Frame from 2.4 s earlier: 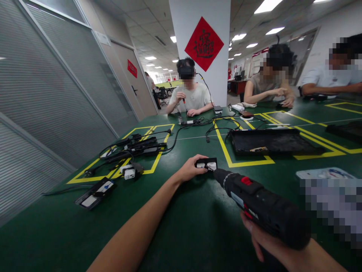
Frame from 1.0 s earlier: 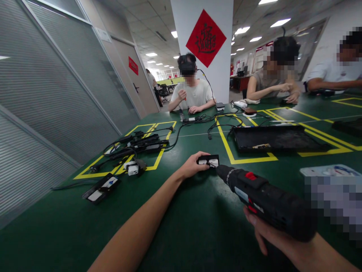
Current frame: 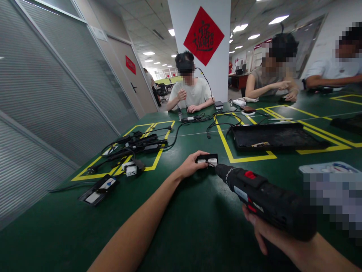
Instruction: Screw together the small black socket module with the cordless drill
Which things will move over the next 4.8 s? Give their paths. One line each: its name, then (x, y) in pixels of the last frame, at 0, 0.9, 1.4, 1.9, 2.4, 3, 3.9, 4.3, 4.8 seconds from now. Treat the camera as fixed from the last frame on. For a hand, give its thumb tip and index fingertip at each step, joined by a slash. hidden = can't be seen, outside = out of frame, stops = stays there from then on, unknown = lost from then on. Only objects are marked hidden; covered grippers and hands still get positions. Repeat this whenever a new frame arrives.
black and red cordless drill: (269, 202) (266, 203) (265, 202) (265, 203) (298, 216) (263, 209) (136, 168) (144, 179) (150, 188)
left hand: (208, 166)/(210, 155) (208, 166)/(210, 155) (208, 166)/(210, 155) (209, 167)/(209, 155) (208, 167)/(209, 153) (212, 208)/(217, 180) (148, 176)/(158, 162) (160, 191)/(171, 178) (166, 203)/(174, 188)
right hand: (242, 214)/(241, 214) (240, 216)/(240, 222) (241, 216)/(239, 217) (239, 216)/(240, 219) (264, 227)/(255, 214) (247, 245)/(258, 176) (207, 166)/(208, 151) (207, 169)/(207, 154) (211, 163)/(210, 151)

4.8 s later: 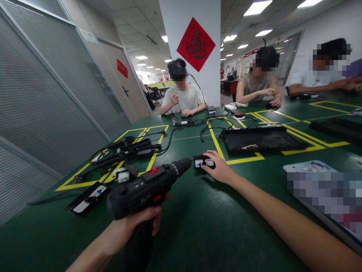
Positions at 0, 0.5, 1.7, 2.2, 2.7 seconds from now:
black and red cordless drill: (144, 193) (149, 201) (155, 196) (157, 196) (158, 198)
left hand: (161, 206)/(168, 191) (162, 218)/(168, 201) (165, 210)/(170, 202) (168, 210)/(171, 204) (168, 210)/(171, 207)

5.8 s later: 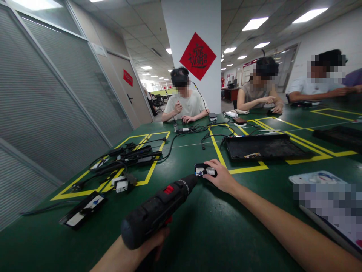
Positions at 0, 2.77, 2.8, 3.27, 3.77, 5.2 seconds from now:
left hand: (169, 227)/(170, 213) (163, 229)/(167, 233) (163, 229)/(167, 233) (166, 225)/(162, 244) (165, 226)/(164, 241) (166, 225)/(163, 241)

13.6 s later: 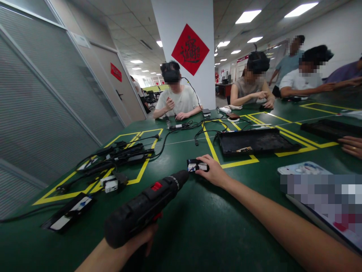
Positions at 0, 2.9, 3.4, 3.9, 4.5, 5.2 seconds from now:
left hand: (154, 226)/(159, 218) (155, 226)/(161, 218) (156, 227)/(161, 220) (156, 227)/(161, 221) (156, 225)/(155, 237) (155, 223)/(154, 238)

